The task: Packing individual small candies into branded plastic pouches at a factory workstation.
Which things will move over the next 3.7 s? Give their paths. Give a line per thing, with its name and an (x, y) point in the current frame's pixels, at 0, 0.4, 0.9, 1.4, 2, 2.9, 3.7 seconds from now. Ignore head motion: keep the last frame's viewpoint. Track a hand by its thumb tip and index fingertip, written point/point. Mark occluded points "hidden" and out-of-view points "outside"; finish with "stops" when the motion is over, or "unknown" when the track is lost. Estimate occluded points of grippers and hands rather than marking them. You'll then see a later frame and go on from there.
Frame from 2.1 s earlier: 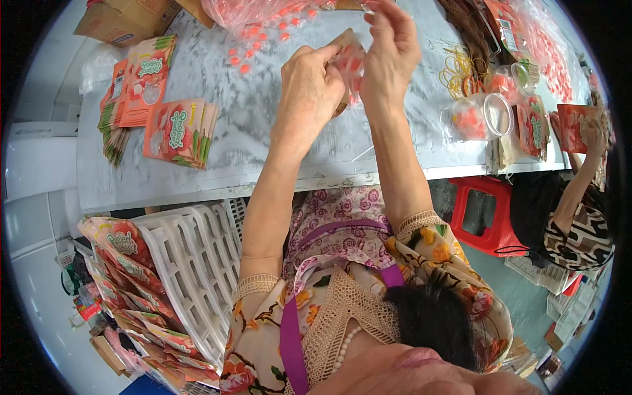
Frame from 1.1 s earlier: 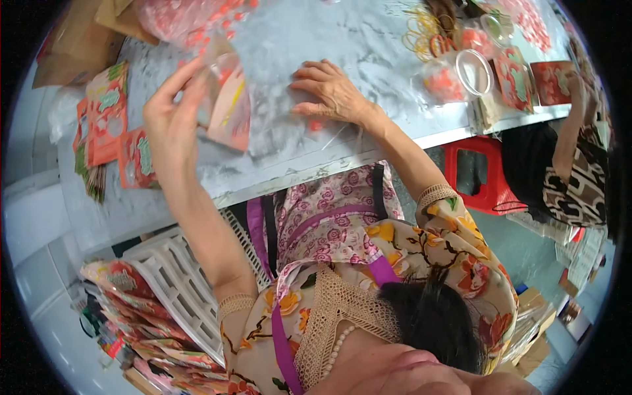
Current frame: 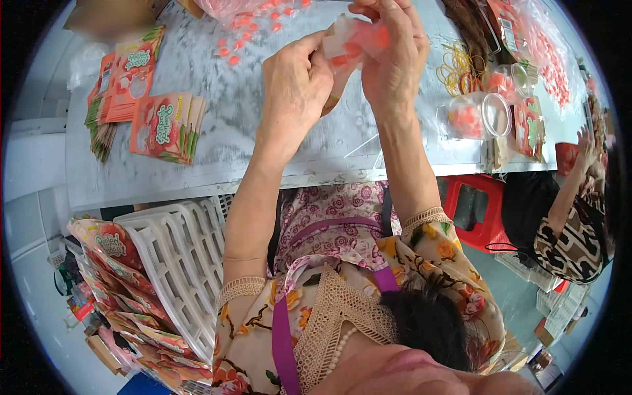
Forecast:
red Peeled Fudge pouch: (337, 71) (328, 70) (316, 59) (340, 54) (300, 92) (297, 122) (192, 244)
handful of wrapped red candies: (357, 41) (333, 58) hidden hidden hidden hidden hidden
left hand: (318, 55)/(328, 41) (311, 53)/(320, 35) (284, 50)/(275, 29) (303, 52)/(306, 46) (260, 70)/(258, 71) (284, 108)/(284, 101) (172, 242)/(164, 232)
right hand: outside (344, 14)/outside (322, 110)/(337, 72) (379, 66)/(383, 61) (357, 57)/(359, 53) (301, 108)/(311, 93) (257, 138)/(249, 113)

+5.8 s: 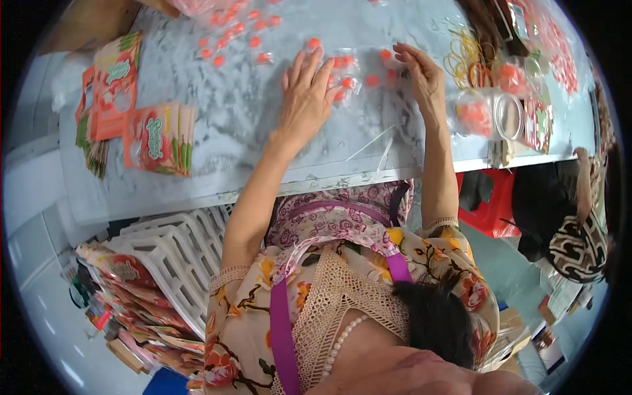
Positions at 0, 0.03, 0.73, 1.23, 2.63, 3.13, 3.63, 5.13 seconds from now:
handful of wrapped red candies: (361, 75) (364, 74) (374, 92) (396, 95) (350, 94) (356, 97) stops
handful of wrapped red candies: hidden hidden hidden hidden hidden (232, 33) (233, 58) (233, 67)
left hand: (334, 87)/(330, 63) (338, 89)/(333, 63) (293, 84)/(293, 58) (369, 107)/(379, 75) (331, 112)/(324, 79) (239, 49)/(239, 32) (223, 72)/(218, 54) (242, 65)/(240, 43)
right hand: (409, 52)/(399, 42) (407, 56)/(400, 44) (383, 90)/(376, 75) (446, 85)/(439, 69) (350, 71)/(328, 66) (284, 27)/(267, 23) (292, 38)/(271, 38) (283, 43)/(262, 39)

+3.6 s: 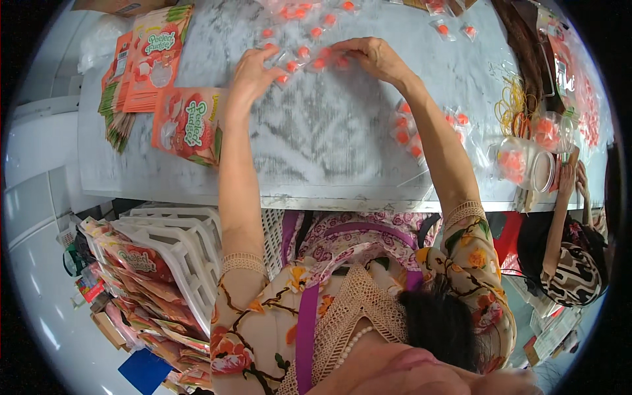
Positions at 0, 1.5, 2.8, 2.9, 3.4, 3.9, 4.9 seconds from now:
red Peeled Fudge pouch: (188, 121) (188, 121) (188, 121) (188, 121) (190, 121) (196, 114) (281, 95)
handful of wrapped red candies: (311, 61) (312, 68) (345, 78) (374, 89) (452, 133) stops
left hand: (277, 70)/(273, 49) (297, 67)/(299, 44) (354, 94)/(357, 74) (377, 104)/(382, 83) (240, 123)/(222, 104) (219, 137)/(210, 143) (259, 100)/(272, 90)
right hand: (356, 51)/(334, 45) (347, 54)/(325, 44) (457, 61)/(460, 44) (474, 95)/(478, 77) (458, 117)/(458, 99) (289, 159)/(271, 149) (326, 146)/(315, 134)

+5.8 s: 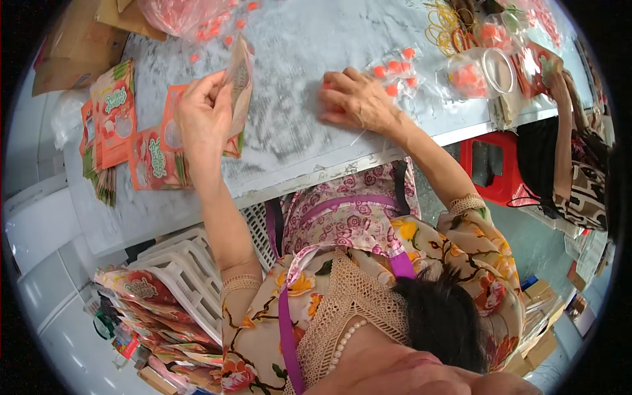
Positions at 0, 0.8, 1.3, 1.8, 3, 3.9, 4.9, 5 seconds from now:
red Peeled Fudge pouch: (238, 87) (289, 75) (286, 72) (304, 72) (294, 69) (310, 48) (346, 47) (345, 46)
handful of wrapped red candies: (344, 97) (353, 45) (331, 67) (342, 68) hidden hidden hidden hidden
handful of wrapped red candies: (398, 74) (398, 74) (398, 74) (398, 74) (398, 74) (353, 87) (370, 23) (367, 29)
left hand: (227, 88)/(226, 77) (319, 68)/(327, 54) (310, 59)/(318, 50) (327, 65)/(343, 47) (327, 55)/(335, 39) (279, 34)/(293, 19) (331, 24)/(345, 13) (328, 24)/(345, 12)
right hand: (329, 117)/(326, 94) (376, 15)/(369, 17) (338, 50)/(338, 45) (363, 44)/(360, 31) (338, 16)/outside (342, 87)/(348, 66) outside outside

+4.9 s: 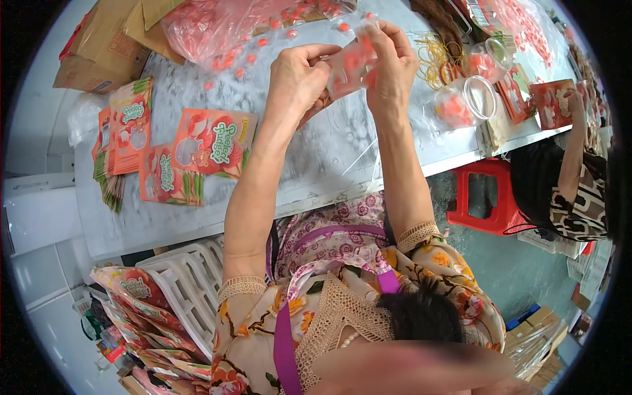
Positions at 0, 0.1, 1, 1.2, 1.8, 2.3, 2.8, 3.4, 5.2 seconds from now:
red Peeled Fudge pouch: (331, 84) (330, 84) (321, 75) (295, 67) (316, 85) (290, 110) (301, 142) (272, 177) hidden
handful of wrapped red candies: (357, 61) (354, 66) (331, 66) hidden hidden hidden hidden hidden hidden
left hand: (323, 63)/(336, 53) (321, 64)/(336, 52) (303, 61)/(316, 44) (278, 52)/(280, 32) (286, 77)/(283, 74) (266, 107)/(266, 94) (282, 127)/(280, 120) (262, 166)/(260, 160) (79, 345)/(74, 339)
right hand: (370, 26)/(365, 25) (370, 27)/(366, 22) outside (352, 41)/(358, 19) (347, 74)/(346, 67) (328, 83)/(328, 76) (308, 126)/(308, 116) (277, 161)/(282, 145) (239, 139)/(229, 131)

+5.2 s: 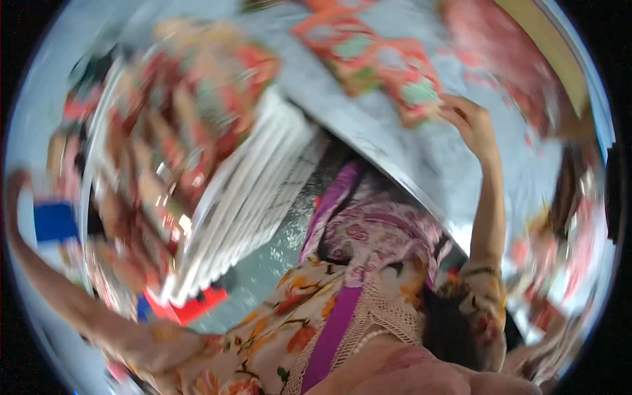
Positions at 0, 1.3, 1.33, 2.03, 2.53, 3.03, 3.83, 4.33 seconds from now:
small group of wrapped red candies: hidden (490, 139) (490, 142) (494, 181) (481, 211) stops
small group of wrapped red candies: hidden (490, 153) (490, 153) (490, 153) (490, 153) (490, 153) (488, 151) (476, 168)
left hand: (78, 42)/(82, 31) (421, 117)/(434, 115) (420, 112)/(432, 109) (462, 186)/(475, 173) (465, 210)/(479, 197) (472, 106)/(485, 105) (472, 125)/(482, 125) (460, 148)/(469, 145)
right hand: (446, 114)/(445, 100) (495, 135)/(500, 129) (500, 142)/(504, 135) (501, 179)/(506, 167) (491, 208)/(491, 196) (501, 159)/(502, 145) (497, 155)/(497, 139) (483, 168)/(479, 153)

